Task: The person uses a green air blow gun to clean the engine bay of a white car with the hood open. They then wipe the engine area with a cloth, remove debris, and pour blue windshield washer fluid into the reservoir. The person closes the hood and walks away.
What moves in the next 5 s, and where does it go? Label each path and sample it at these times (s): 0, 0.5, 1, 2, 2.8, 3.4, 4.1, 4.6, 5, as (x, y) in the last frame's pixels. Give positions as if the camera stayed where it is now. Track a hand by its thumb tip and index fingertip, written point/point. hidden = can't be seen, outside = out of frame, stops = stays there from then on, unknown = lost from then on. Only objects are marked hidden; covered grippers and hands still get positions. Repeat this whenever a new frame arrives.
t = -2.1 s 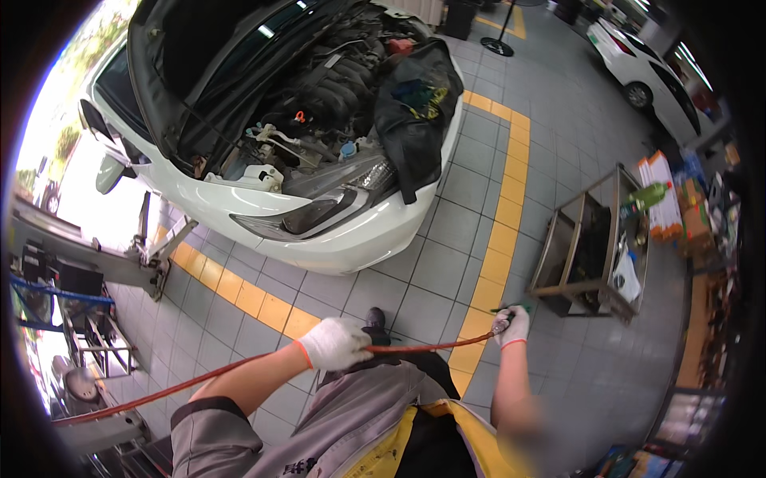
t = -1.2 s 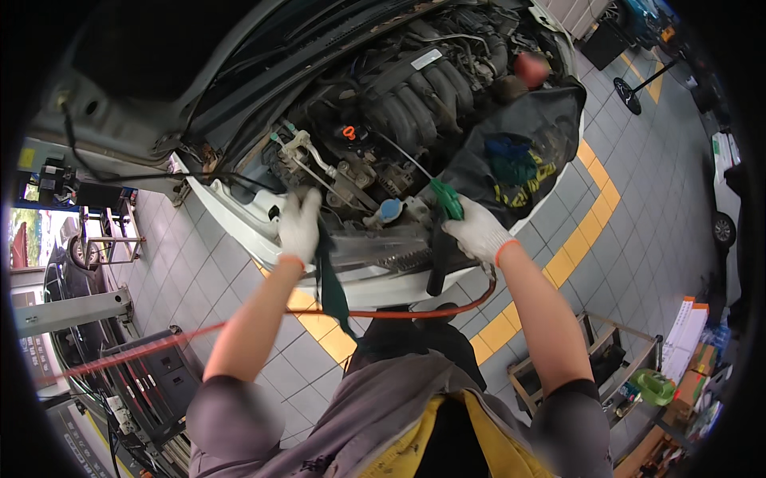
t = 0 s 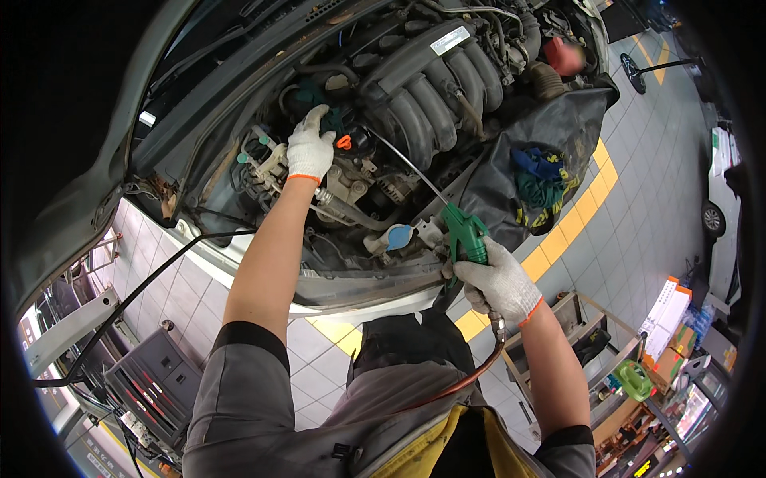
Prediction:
green air blow gun: (464, 234) (468, 235) (465, 260) (456, 243) (457, 241) (450, 246) (447, 246) (445, 262) (445, 270)
red air hose: (455, 387) (452, 392) (475, 388) (464, 380) (458, 381) (453, 382) (441, 383) (441, 392) (438, 390)
dark green cloth: (311, 100) (312, 126) (307, 145) (322, 125) (324, 114) (331, 114) (337, 114) (334, 126) (344, 142)
left hand: (327, 133)/(322, 108) (347, 163)/(339, 159) (313, 147)/(306, 151) (326, 128)/(314, 122) (330, 129)/(318, 114) (327, 120)/(319, 105) (325, 113)/(325, 99) (370, 139)/(368, 136) (375, 167)/(375, 165)
right hand: (457, 267)/(455, 257) (457, 270)/(457, 261) (454, 294)/(451, 285) (443, 279)/(442, 270) (443, 277)/(442, 265) (435, 278)/(437, 273) (430, 275)/(432, 272) (431, 289)/(434, 289) (427, 301)/(427, 292)

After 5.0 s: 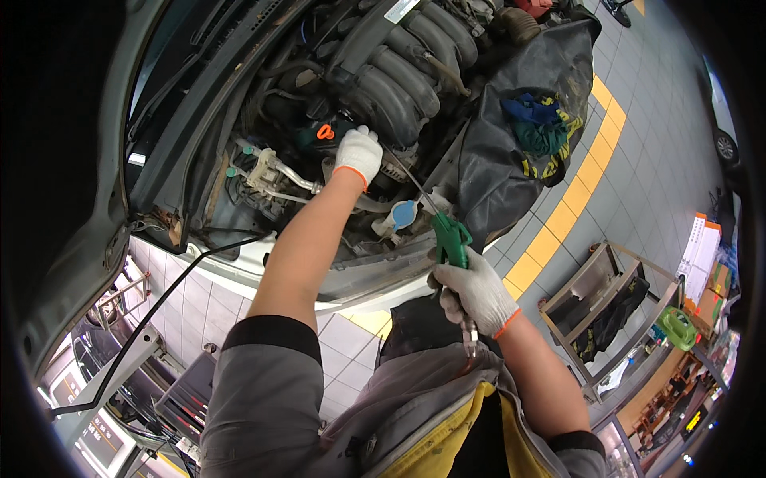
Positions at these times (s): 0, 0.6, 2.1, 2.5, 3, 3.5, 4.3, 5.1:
green air blow gun: (451, 239) (429, 224) (440, 233) (443, 231) (503, 267) (539, 351) (366, 453) (268, 475)
red air hose: (464, 369) (459, 368) (459, 369) (451, 370) (496, 386) (409, 446) outside outside
dark green cloth: (332, 134) (275, 133) (335, 143) (351, 126) (336, 110) (426, 316) hidden hidden
left hand: (368, 151)/(367, 149) (276, 138)/(260, 131) (327, 145)/(309, 136) (362, 145)/(348, 127) (359, 137)/(357, 130) (441, 303)/(425, 287) (366, 468)/(356, 460) outside
right hand: (438, 275)/(438, 266) (421, 263)/(424, 259) (425, 267)/(428, 261) (426, 270)/(429, 262) (485, 305)/(471, 298) (496, 374)/(503, 327) (378, 465)/(372, 454) (266, 469)/(259, 468)

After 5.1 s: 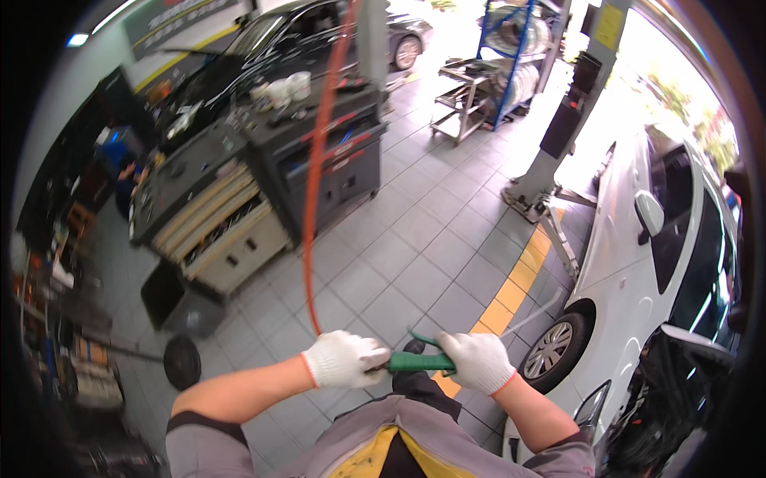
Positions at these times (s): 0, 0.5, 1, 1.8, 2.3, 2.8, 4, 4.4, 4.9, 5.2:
green air blow gun: (427, 361) (500, 269) (342, 463) outside (351, 421) (365, 428) hidden hidden hidden hidden
red air hose: (311, 203) (258, 4) hidden hidden hidden hidden hidden hidden hidden hidden
dark green cloth: hidden hidden (419, 122) outside hidden hidden hidden hidden hidden hidden
left hand: (379, 369)/(373, 361) (284, 70)/(286, 62) (416, 110)/(426, 118) outside outside (366, 438)/(356, 430) (299, 252)/(298, 257) (474, 374)/(474, 364) (470, 407)/(471, 397) (581, 468)/(578, 465)
right hand: (446, 363)/(441, 343) (502, 277)/(506, 273) (323, 453)/(319, 455) outside (372, 416)/(365, 409) (385, 416)/(384, 410) (362, 457)/(359, 456) outside outside outside

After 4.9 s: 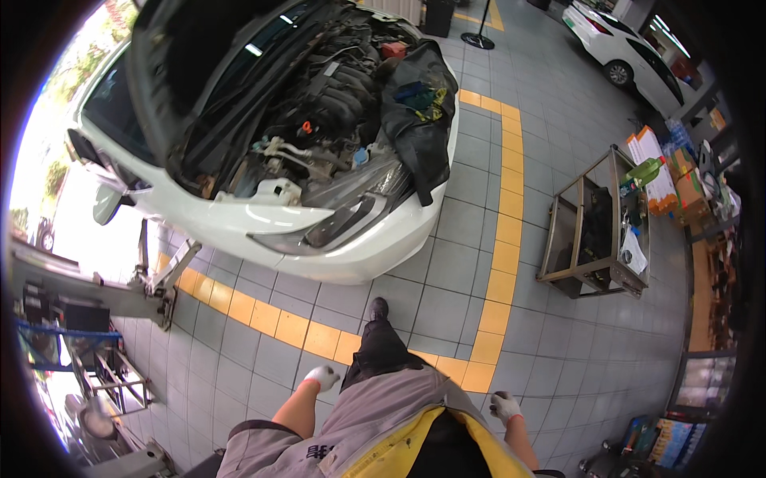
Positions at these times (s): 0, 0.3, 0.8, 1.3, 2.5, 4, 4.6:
bunch of blue and green rags: (414, 97) (414, 97) (413, 97) (392, 99) hidden hidden hidden
left hand: (339, 376)/(331, 371) (374, 201)/(372, 202) (425, 108)/(404, 98) (400, 98)/(391, 99) (461, 119)/(452, 122) (383, 17)/(370, 17) (333, 10)/(327, 11)
right hand: (491, 396)/(491, 395) (518, 361)/(520, 357) (558, 303)/(556, 303) (562, 209)/(561, 218) (669, 174)/(676, 176) (467, 20)/(466, 22) (489, 21)/(489, 24)

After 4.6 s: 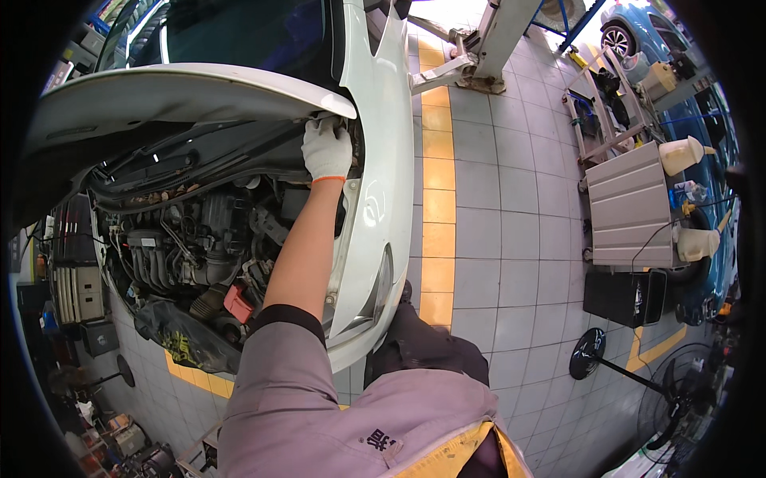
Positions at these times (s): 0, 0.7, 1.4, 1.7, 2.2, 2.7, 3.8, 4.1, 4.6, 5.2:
handful of dry brown leaves: (340, 125) (336, 137) (331, 144) (343, 144) (344, 140) (343, 142) (333, 140) (329, 140) (321, 142) (348, 180)
left hand: (340, 128)/(332, 118) (342, 144)/(324, 125) (326, 141)/(318, 133) (342, 157)/(328, 125) (350, 154)/(325, 134) (340, 155)/(326, 134) (331, 153)/(328, 138) (330, 153)/(326, 141) (324, 146)/(317, 142) (343, 170)/(348, 162)
right hand: (507, 443)/(509, 438) (547, 377)/(547, 371) (536, 383)/(535, 378) (530, 386)/(529, 381) (523, 385)/(522, 381) (528, 382)/(527, 378) (525, 398)/(523, 393) (524, 396)/(521, 391) (527, 390)/(525, 386) (520, 396)/(517, 393)

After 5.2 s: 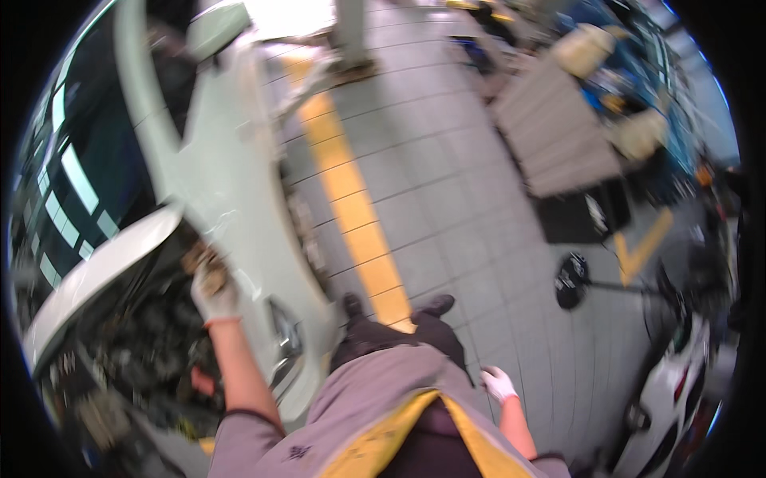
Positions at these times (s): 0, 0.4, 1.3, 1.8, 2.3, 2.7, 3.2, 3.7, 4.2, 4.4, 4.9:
handful of dry brown leaves: (207, 268) (450, 173) (618, 193) (612, 206) hidden hidden hidden hidden hidden hidden hidden
left hand: (202, 259)/(203, 251) (436, 161)/(443, 145) (620, 196)/(615, 194) (613, 200)/(608, 194) (631, 206)/(626, 202) (584, 257)/(582, 257) (529, 335)/(532, 337) (294, 403)/(295, 398) (215, 278)/(198, 281) (210, 260)/(199, 263) (205, 271)/(204, 272)
right hand: (484, 373)/(483, 369) (521, 362)/(517, 358) (573, 359)/(568, 361) (588, 339)/(575, 337) (552, 318)/(543, 323) (475, 288)/(459, 289) (406, 253)/(394, 246) (246, 235)/(230, 225) (257, 262)/(240, 256) (313, 260)/(299, 248) (260, 258)/(252, 247)

